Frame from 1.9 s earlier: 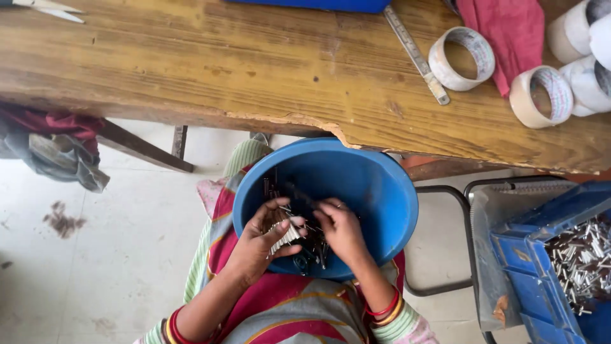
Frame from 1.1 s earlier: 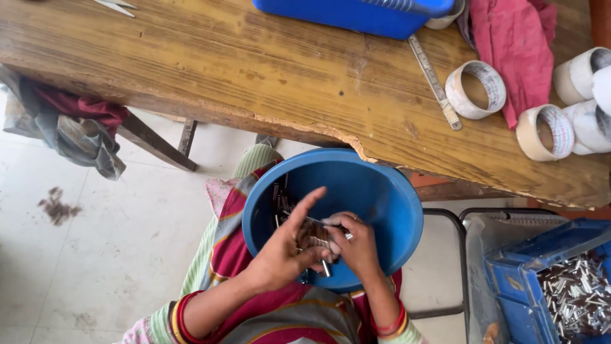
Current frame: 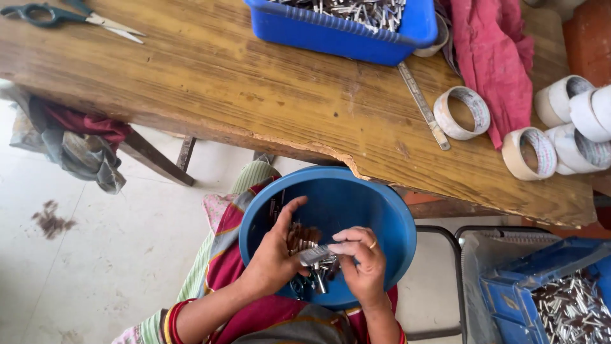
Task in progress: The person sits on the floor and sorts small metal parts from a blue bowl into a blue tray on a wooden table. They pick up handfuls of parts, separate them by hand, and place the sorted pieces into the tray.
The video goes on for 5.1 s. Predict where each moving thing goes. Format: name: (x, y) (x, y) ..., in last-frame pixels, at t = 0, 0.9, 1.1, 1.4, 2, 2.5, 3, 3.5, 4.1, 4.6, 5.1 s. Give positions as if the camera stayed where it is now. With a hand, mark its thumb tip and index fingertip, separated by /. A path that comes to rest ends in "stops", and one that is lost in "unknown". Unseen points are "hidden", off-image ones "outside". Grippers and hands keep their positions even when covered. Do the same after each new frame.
small metal comb: (321, 252) (347, 250) (347, 250) (335, 251) (308, 254) (317, 255) (319, 241) (328, 233) hidden hidden (316, 215)
bundle of brush tips with metal ferrules: (304, 242) (310, 262) (305, 270) (285, 253) (296, 242) (296, 245) (300, 240) (315, 258) (327, 298) hidden hidden
left hand: (322, 256)/(303, 195) (313, 251)/(319, 242) (311, 263)/(316, 243) (292, 236)/(295, 219) (305, 248)/(308, 219) (313, 257)/(295, 195) (321, 253)/(303, 187) (321, 269)/(321, 208) (348, 288)/(351, 281) outside (308, 280)/(301, 219)
right hand: (336, 248)/(334, 247) (291, 297)/(306, 232) (285, 288)/(291, 246) (305, 252)/(302, 236) (330, 248)/(319, 249) (329, 250)/(328, 248) (330, 243)/(329, 238) (332, 232)/(329, 229) (339, 248)/(342, 244) (447, 259)/(453, 251) (332, 230)/(330, 214)

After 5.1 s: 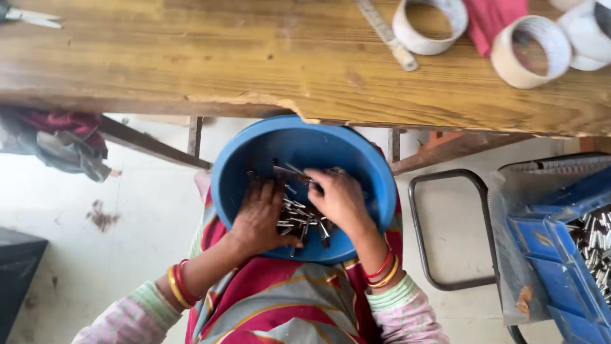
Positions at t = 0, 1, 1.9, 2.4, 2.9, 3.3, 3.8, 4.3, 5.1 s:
small metal comb: (294, 175) (349, 200) stops
bundle of brush tips with metal ferrules: (291, 210) (298, 197) (296, 206) (290, 220) (287, 222) (297, 213) (298, 224) (323, 192) (317, 190)
left hand: (297, 241)/(279, 181) (299, 210)/(295, 189) (310, 210)/(298, 171) (303, 214)/(310, 191) (286, 211)/(290, 191) (308, 222)/(299, 175) (308, 217)/(315, 186) (295, 221)/(308, 212) (279, 201)/(292, 177)
right hand: (311, 187)/(306, 171) (289, 205)/(286, 185) (287, 207)/(282, 195) (279, 231)/(267, 193) (296, 212)/(296, 200) (291, 217)/(284, 197) (285, 242)/(274, 195) (336, 171)/(341, 183) (327, 173)/(330, 182)

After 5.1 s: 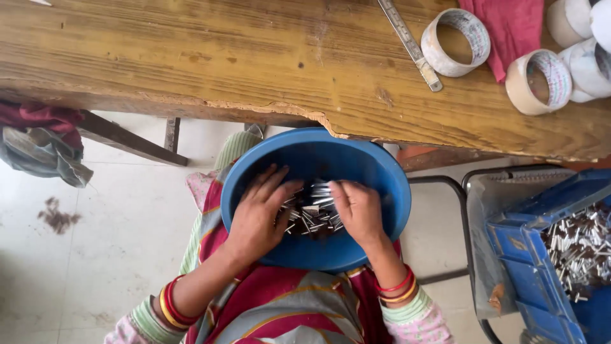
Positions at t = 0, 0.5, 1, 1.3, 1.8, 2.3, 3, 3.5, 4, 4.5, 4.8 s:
small metal comb: (345, 207) (345, 207) (345, 207) (345, 207) (345, 207) (345, 207) (345, 207) (318, 214) hidden hidden hidden
bundle of brush tips with metal ferrules: (321, 198) (300, 215) (306, 218) (302, 221) (298, 214) (303, 222) (280, 204) (278, 200) (288, 203) stops
left hand: (278, 208)/(296, 184) (292, 190)/(295, 171) (312, 226)/(299, 173) (305, 201)/(312, 195) (296, 196)/(303, 190) (314, 227)/(307, 183) (280, 188)/(283, 178) (278, 183)/(282, 178) (288, 187)/(290, 180) stops
right hand: (331, 182)/(332, 190) (326, 245)/(299, 266) (317, 209)/(306, 199) (290, 241)/(302, 173) (295, 237)/(308, 193) (287, 255)/(298, 207) (318, 224)/(323, 204) (322, 238)/(326, 234) (293, 217)/(291, 205) (297, 221)/(298, 214) (307, 215)/(312, 208)

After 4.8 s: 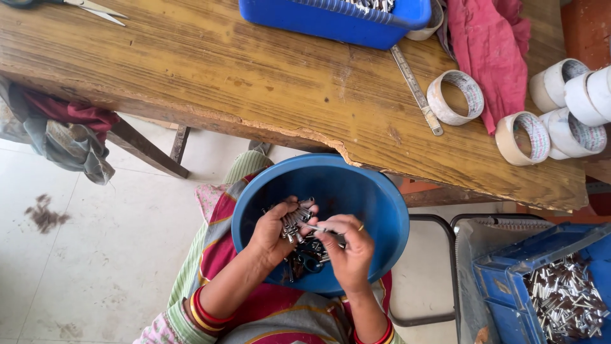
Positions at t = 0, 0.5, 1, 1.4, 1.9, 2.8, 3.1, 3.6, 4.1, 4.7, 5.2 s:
small metal comb: hidden (327, 234) (327, 234) (327, 234) (327, 234) (321, 213) (327, 227) (320, 223) (323, 220) (314, 218) (316, 219)
bundle of brush tips with metal ferrules: (294, 224) (288, 241) (283, 237) (304, 246) (287, 248) (285, 234) (302, 248) (302, 244) (306, 238) (303, 238) (306, 243)
single brush tip with metal ferrule: (313, 227) (350, 207) (349, 210) hidden hidden hidden hidden hidden hidden hidden hidden
left hand: (294, 203)/(296, 199) (299, 212)/(302, 218) (282, 198)/(287, 201) (316, 246)/(316, 217) (296, 237)/(293, 223) (294, 225)/(298, 204) (308, 254)/(306, 195) (313, 256)/(305, 195) (315, 249)/(296, 189) (318, 255)/(309, 187) (318, 255)/(302, 186)
right hand: (316, 231)/(322, 224) (366, 208)/(362, 206) (360, 215)/(358, 209) (289, 266)/(300, 211) (289, 272)/(303, 212) (330, 226)/(329, 217) (328, 225)/(323, 221) (322, 225)/(319, 222) (327, 223)/(320, 220) (323, 225)/(318, 219) (321, 219)/(315, 215)

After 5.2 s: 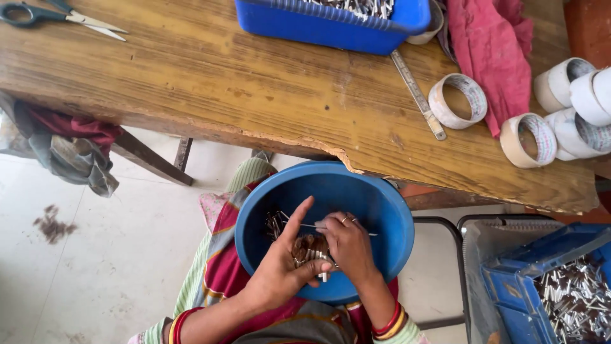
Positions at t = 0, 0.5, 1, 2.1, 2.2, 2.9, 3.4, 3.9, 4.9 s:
small metal comb: (323, 227) (319, 233) (340, 245) (313, 210) (321, 212) (308, 240) (309, 247) (316, 250) (322, 224)
bundle of brush tips with metal ferrules: (313, 253) (310, 248) (311, 257) (284, 244) (285, 240) (292, 244) (300, 244) (295, 239) (312, 252)
left hand: (326, 265)/(307, 196) (324, 262)/(303, 197) (309, 244)/(320, 242) (285, 227)/(286, 209) (291, 229)/(292, 208) (305, 254)/(289, 194) (314, 256)/(297, 198) (311, 249)/(293, 191) (323, 265)/(315, 200)
right hand: (327, 228)/(322, 224) (333, 232)/(327, 229) (321, 268)/(305, 221) (324, 226)/(321, 215) (332, 225)/(330, 215) (326, 238)/(321, 234) (334, 242)/(326, 240) (330, 241)/(328, 241) (329, 230)/(328, 225)

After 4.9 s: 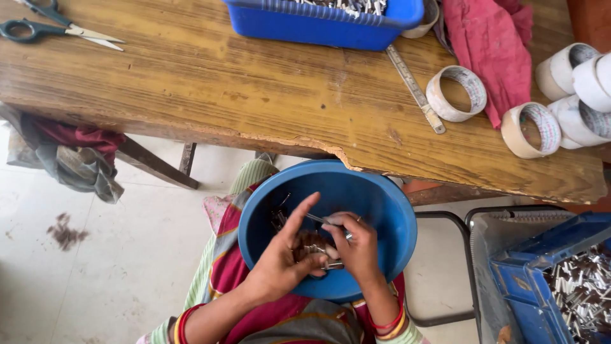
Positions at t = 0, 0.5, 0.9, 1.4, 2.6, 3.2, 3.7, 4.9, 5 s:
small metal comb: (323, 221) (296, 229) (286, 224) (286, 224) hidden (311, 224) (316, 225) (313, 242) (324, 230)
bundle of brush tips with metal ferrules: (313, 248) (313, 260) (310, 250) (337, 227) (287, 245) (300, 243) (309, 249) (298, 236) (311, 253)
left hand: (325, 261)/(315, 197) (318, 253)/(327, 237) (321, 249)/(322, 228) (291, 242)/(312, 211) (293, 233)/(297, 218) (312, 252)/(294, 194) (323, 262)/(310, 195) (315, 250)/(297, 186) (324, 266)/(314, 199)
right hand: (330, 226)/(329, 222) (301, 282)/(300, 245) (294, 272)/(299, 222) (348, 207)/(348, 216) (309, 238)/(309, 230) (325, 233)/(323, 227) (324, 230)/(321, 225) (334, 233)/(330, 232) (329, 230)/(322, 226)

